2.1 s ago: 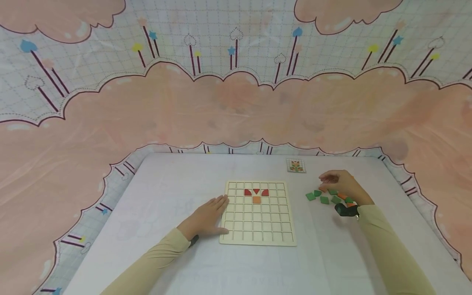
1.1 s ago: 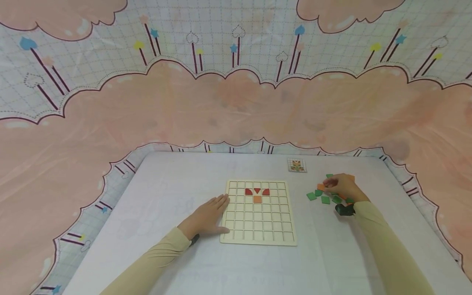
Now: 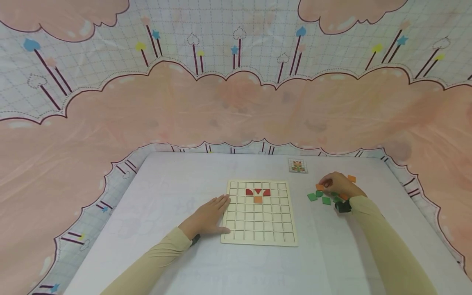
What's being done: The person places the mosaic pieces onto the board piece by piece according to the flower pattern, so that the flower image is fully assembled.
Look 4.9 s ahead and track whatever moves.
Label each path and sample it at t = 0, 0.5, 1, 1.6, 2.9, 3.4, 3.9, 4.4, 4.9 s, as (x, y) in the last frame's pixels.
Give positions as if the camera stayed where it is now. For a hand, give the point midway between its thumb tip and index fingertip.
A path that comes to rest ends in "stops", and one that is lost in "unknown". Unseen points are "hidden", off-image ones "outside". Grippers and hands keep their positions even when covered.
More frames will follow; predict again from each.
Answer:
orange square tile: (321, 187) (314, 184) (285, 190) (270, 198) (267, 200) stops
right hand: (317, 188) (309, 185) (281, 191) (265, 198) (288, 190) (329, 192) (349, 203) (351, 210) (350, 211)

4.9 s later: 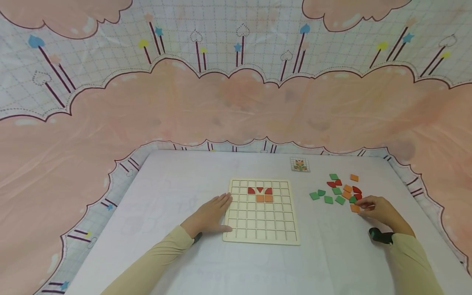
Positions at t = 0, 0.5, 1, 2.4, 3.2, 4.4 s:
orange square tile: (355, 208) (354, 207) (336, 196) (255, 194) (252, 197) (251, 197)
right hand: (352, 210) (351, 210) (331, 199) (252, 195) (249, 198) (271, 189)

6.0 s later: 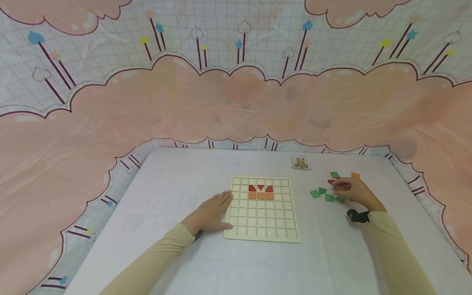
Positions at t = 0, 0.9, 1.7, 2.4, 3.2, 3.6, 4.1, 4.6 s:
orange square tile: (347, 193) (347, 193) (349, 193) (349, 194) (334, 188) (309, 189) (283, 196) (267, 200)
right hand: (327, 190) (340, 192) (344, 195) (346, 197) (329, 190) (306, 192) (278, 197) (262, 201)

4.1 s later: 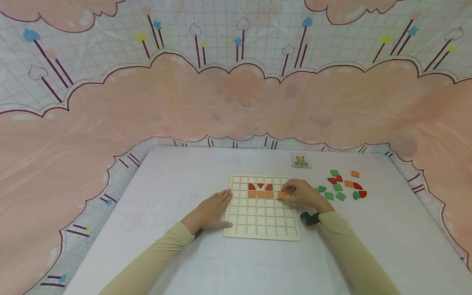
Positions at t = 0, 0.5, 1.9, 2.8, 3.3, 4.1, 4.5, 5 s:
orange square tile: (282, 195) (267, 199) (261, 202) stops
right hand: (278, 196) (262, 200) (257, 203) (290, 190) (319, 188) stops

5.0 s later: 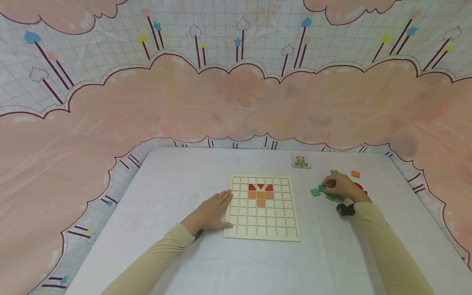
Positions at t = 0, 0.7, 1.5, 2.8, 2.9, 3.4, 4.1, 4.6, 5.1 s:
green quarter-circle tile: (322, 188) (306, 186) (273, 201) (269, 202) stops
right hand: (318, 189) (302, 188) (269, 202) (267, 202) (267, 202) (289, 193) (338, 185) (349, 191) (352, 197)

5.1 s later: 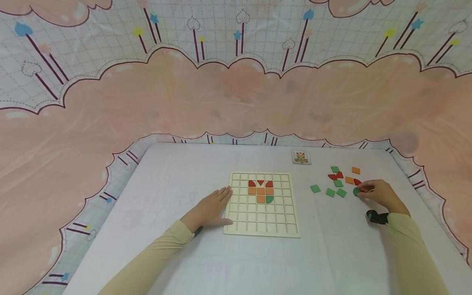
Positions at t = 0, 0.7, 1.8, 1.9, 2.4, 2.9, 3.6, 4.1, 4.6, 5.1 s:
green quarter-circle tile: (356, 192) (353, 191) (339, 186) (328, 184) (291, 187) (272, 190) (253, 198) stops
right hand: (352, 194) (347, 194) (333, 188) (323, 186) (288, 188) (268, 191) (250, 199) stops

